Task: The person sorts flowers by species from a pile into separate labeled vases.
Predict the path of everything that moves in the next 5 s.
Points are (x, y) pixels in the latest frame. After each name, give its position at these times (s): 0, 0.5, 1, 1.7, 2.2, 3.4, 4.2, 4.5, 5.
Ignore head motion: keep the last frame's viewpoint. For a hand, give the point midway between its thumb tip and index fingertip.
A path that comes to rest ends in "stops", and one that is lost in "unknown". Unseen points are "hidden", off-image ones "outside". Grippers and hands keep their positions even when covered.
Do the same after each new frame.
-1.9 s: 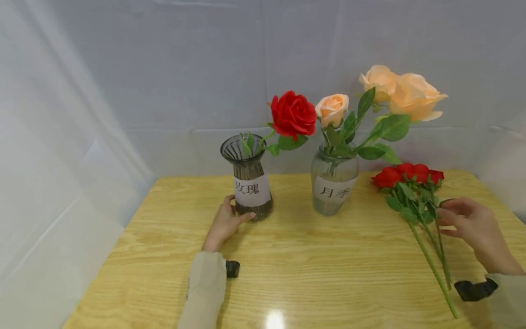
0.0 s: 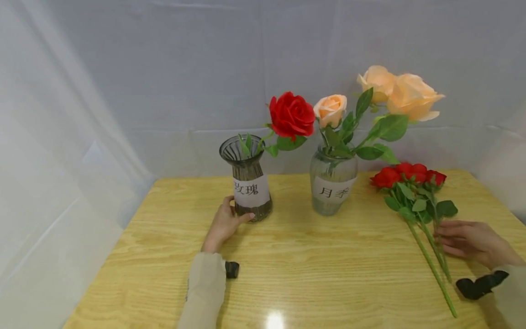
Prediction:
dark red rosebud with stem: (434, 203) (436, 204) (443, 196) (456, 182) (464, 173) (473, 177) (466, 174) (465, 177) (455, 173)
right hand: (423, 224) (421, 226) (431, 218) (433, 206) (429, 201) (418, 199) (402, 198) (396, 197) (383, 193)

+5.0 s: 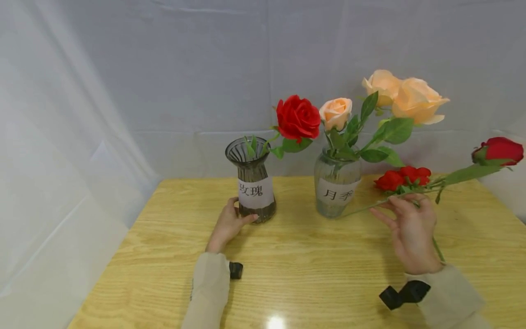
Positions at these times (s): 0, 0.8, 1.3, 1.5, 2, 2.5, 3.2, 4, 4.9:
dark red rosebud with stem: (459, 176) (441, 171) (438, 171) (432, 171) (423, 171) (411, 163) (403, 160) (367, 117) (270, 91)
right hand: (387, 196) (361, 189) (350, 186) (346, 184) (334, 176) (320, 166) (307, 157) (284, 139) (259, 140)

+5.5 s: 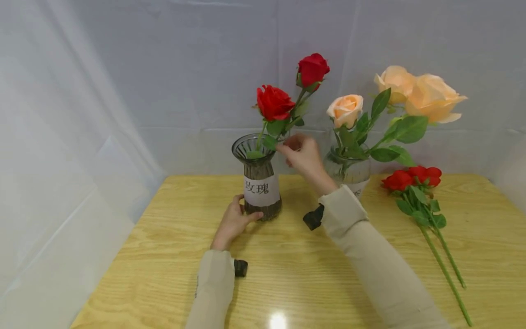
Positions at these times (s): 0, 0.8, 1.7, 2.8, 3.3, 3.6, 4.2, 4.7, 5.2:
dark red rosebud with stem: (300, 99) (294, 108) stops
right hand: (274, 148) (296, 178) (308, 194) (337, 204) (363, 205) (379, 206) (417, 209) (430, 214) (439, 220)

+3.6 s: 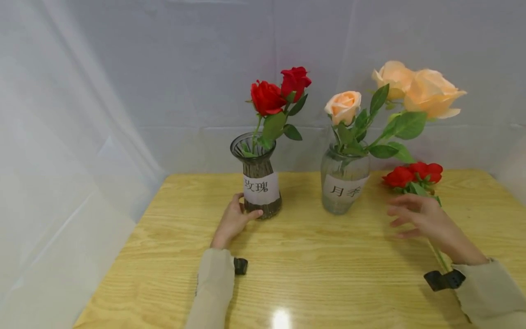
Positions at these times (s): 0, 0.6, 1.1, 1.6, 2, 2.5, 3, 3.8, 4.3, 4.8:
large open red rose with stem: (427, 187) (427, 187) (427, 187) (427, 187) (427, 187) (427, 187) (431, 199) (432, 195) hidden hidden
right hand: (379, 203) (418, 206) (431, 211) (440, 217) (435, 225) (431, 230) stops

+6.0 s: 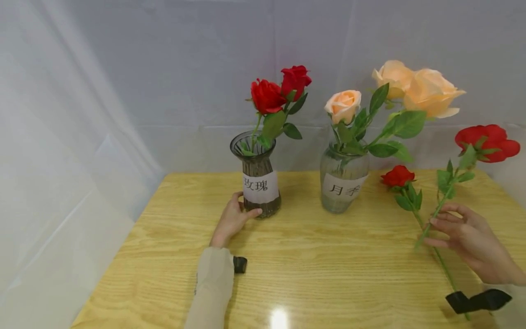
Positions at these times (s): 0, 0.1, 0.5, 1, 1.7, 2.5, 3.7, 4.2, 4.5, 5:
large open red rose with stem: (458, 174) (458, 174) (463, 176) (464, 177) (469, 182) (450, 174) (429, 175) (424, 170) (419, 170) (413, 172)
right hand: (420, 211) (419, 210) (417, 209) (411, 208) (406, 203) (383, 193) (356, 187) (345, 175) (340, 169) (332, 159)

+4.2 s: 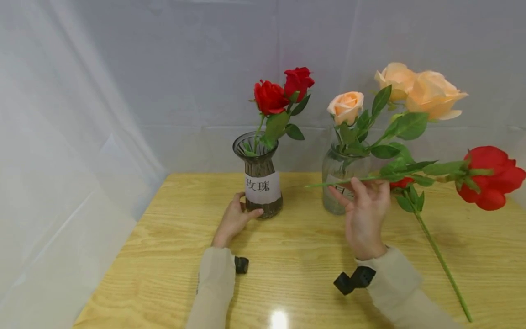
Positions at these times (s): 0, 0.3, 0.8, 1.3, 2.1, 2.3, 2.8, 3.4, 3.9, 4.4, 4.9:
large open red rose with stem: (427, 171) (422, 171) (416, 174) (407, 162) (383, 138) (378, 134) (376, 127) (301, 82) (233, 121) (228, 139) (228, 139)
right hand: (347, 176) (342, 170) (335, 160) (322, 150) (289, 142) (282, 141) (275, 140) (258, 141) (248, 153) (267, 166) (290, 181)

